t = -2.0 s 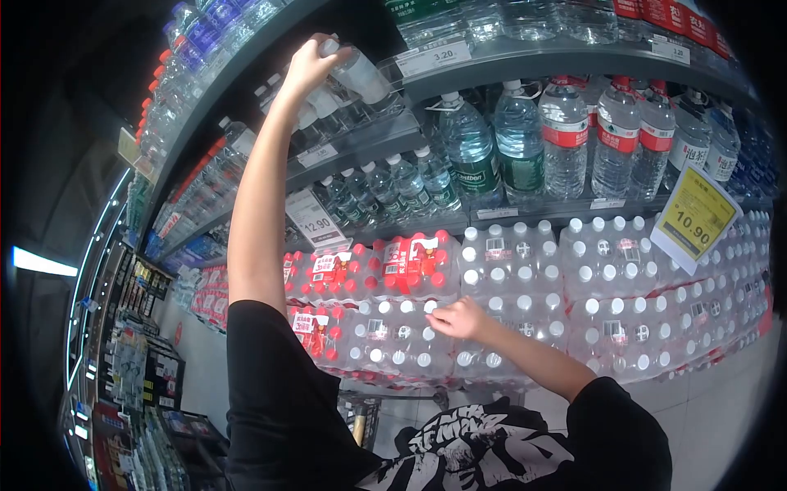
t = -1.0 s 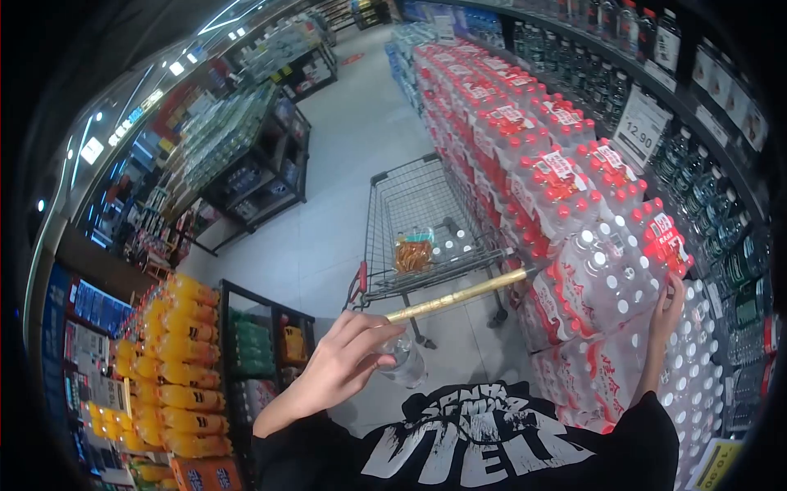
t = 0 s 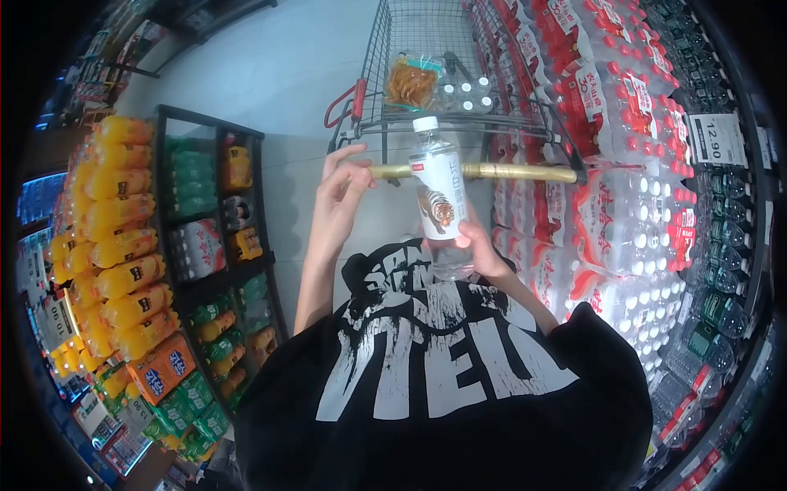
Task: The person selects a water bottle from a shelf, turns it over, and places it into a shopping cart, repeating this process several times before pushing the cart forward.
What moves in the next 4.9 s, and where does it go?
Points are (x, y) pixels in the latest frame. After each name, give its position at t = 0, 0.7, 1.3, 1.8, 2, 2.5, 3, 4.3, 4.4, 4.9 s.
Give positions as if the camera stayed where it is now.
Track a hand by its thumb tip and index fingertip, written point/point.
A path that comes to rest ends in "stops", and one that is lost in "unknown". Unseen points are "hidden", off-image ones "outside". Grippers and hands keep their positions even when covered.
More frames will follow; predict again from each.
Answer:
clear water bottle with white animal label: (440, 194) (472, 103) (469, 104) (453, 92) (455, 89) (429, 96) (445, 99) (466, 108) stops
left hand: (368, 177)/(371, 161) (457, 126)/(457, 124) (443, 119)/(441, 123) (442, 110)/(450, 122) (439, 95)/(443, 98) (417, 92)/(454, 105) (414, 96)/(465, 117) (450, 103)/(467, 114) (457, 100)/(464, 108) (447, 101)/(475, 117)
right hand: (458, 220)/(438, 200) (494, 121)/(480, 101) (488, 118)/(472, 107) (477, 107)/(464, 83) (474, 106)/(465, 87) (510, 85)/(479, 79) (512, 77)/(491, 77) (476, 79)/(463, 69) (478, 80)/(463, 69) (492, 74)/(469, 67)

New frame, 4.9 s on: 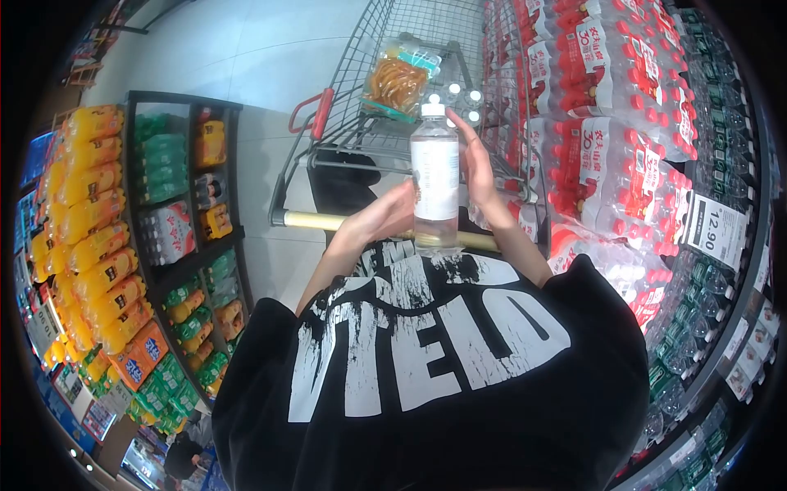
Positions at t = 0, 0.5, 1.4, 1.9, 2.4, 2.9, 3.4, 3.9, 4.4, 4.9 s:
clear water bottle with white animal label: (435, 179) (396, 180) (469, 185) (482, 205) (517, 154) (426, 55) (433, 85) (431, 85) (429, 91) (428, 107)
left hand: (409, 174)/(443, 179) (380, 166)/(420, 196) (425, 196)/(456, 184) (432, 211)/(463, 192) (419, 192)/(451, 190) (415, 191)/(447, 192) (411, 187)/(444, 184) (417, 188)/(448, 186) (418, 188)/(449, 186) (423, 192)/(453, 192)
right hand: (475, 138)/(451, 115) (514, 130)/(482, 115) (487, 138)/(447, 139) (499, 146)/(475, 144) (567, 99)/(552, 82) (431, 50)/(440, 38) (428, 84)/(438, 71) (422, 79)/(435, 68) (420, 84)/(436, 88) (419, 108)/(434, 105)

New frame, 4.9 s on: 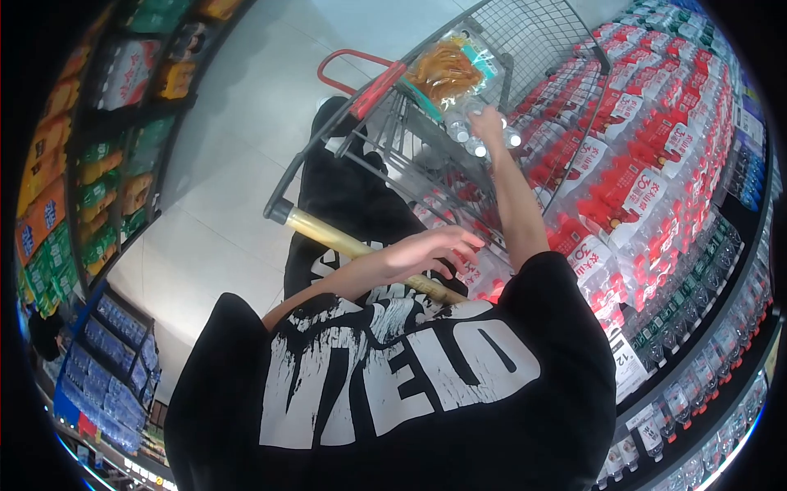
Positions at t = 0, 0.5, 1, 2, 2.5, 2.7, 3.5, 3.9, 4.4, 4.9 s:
clear water bottle with white animal label: (473, 114) (487, 131) (489, 118) stops
clear water bottle with white animal label: hidden hidden hidden (579, 480) (579, 480) (577, 482) (585, 470) (600, 474) (538, 218) (514, 196)
left hand: (460, 236)/(479, 246) (456, 245)/(478, 258) (464, 262)/(465, 273) (465, 299)/(457, 298) (465, 276)/(460, 273) (471, 260)/(459, 262) (458, 272)/(472, 259) (460, 274)/(444, 272) (448, 286)/(427, 288) (435, 253)/(421, 256)
right hand: (468, 111)/(481, 118) (485, 125)/(488, 125) (544, 193)/(537, 199) (494, 440)/(484, 436) (533, 490)/(535, 478) outside (585, 472)/(572, 487) outside (543, 242)/(573, 238) (551, 221)/(522, 185)

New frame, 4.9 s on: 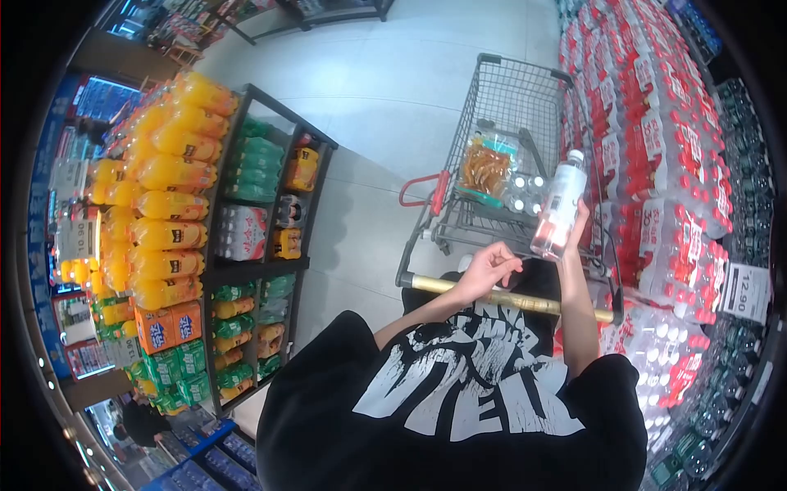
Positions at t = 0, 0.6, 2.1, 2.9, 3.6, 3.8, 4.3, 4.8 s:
clear water bottle with white animal label: (559, 206) (550, 194) (534, 228) (519, 216) (493, 205) (524, 231) (544, 256) (592, 174)
left hand: (516, 257)/(508, 265) (513, 237)/(508, 249) (491, 217)/(487, 238) (479, 211)/(526, 244) (477, 211)/(509, 246) (492, 217)/(531, 251) (509, 233)/(536, 259) (514, 248)/(504, 253)
right hand: (582, 197)/(551, 191) (571, 184)/(539, 187) (527, 236)/(545, 224) (556, 238)/(545, 229) (555, 232)/(546, 224) (571, 219)/(562, 204) (576, 224)/(579, 230) (619, 159)/(625, 155)

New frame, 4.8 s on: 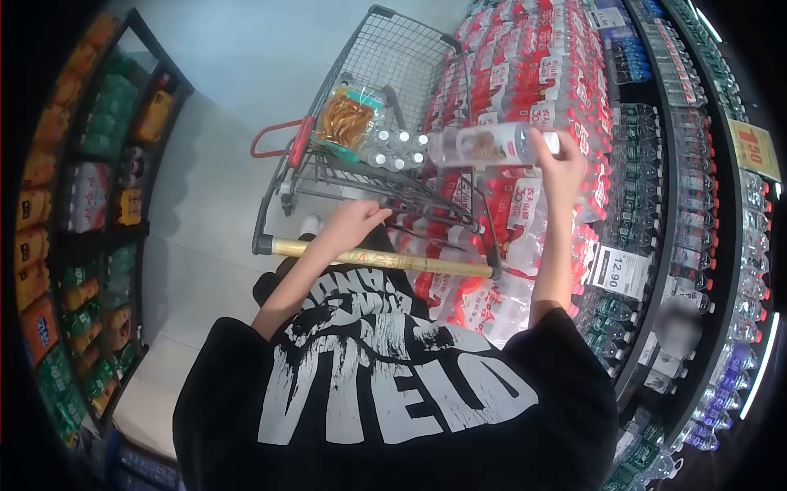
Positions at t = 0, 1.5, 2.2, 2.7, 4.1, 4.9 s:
clear water bottle with white animal label: (489, 145) (418, 136) (419, 137) (426, 133) stops
clear water bottle with white animal label: hidden hidden hidden hidden (674, 391) (659, 358)
left hand: (385, 210)/(371, 215) (332, 203)/(327, 221) (328, 194)/(323, 183) (328, 205)/(325, 203) (529, 294)/(533, 311) (479, 280)/(481, 254)
right hand: (530, 137)/(534, 135) (424, 134)/(421, 126) (422, 139)/(420, 125) (423, 122)/(424, 125) (611, 367)/(607, 366) (663, 347)/(658, 368)

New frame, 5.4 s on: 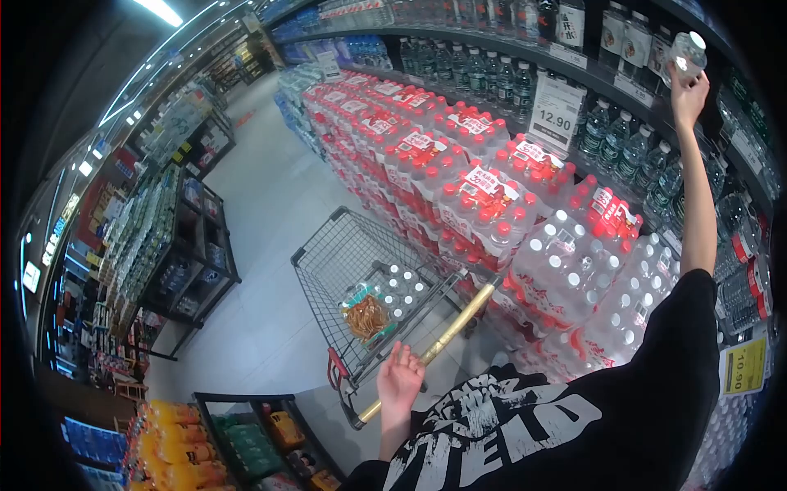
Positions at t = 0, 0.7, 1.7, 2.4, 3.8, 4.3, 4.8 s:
clear water bottle with white animal label: (684, 60) (313, 357) (336, 315) (321, 328) (332, 337) (329, 334) (336, 345)
left hand: (391, 357)/(398, 344) (332, 415)/(328, 403) (349, 347)/(349, 344) (350, 355)/(365, 356) (337, 359)/(353, 352) (362, 347)/(347, 345) (331, 371)/(359, 344)
right hand: (667, 63)/(695, 67) (342, 368)/(342, 338) (356, 321)/(348, 309) (341, 336)/(339, 325) (345, 349)/(340, 330) (348, 342)/(345, 326) (347, 306)/(341, 312)

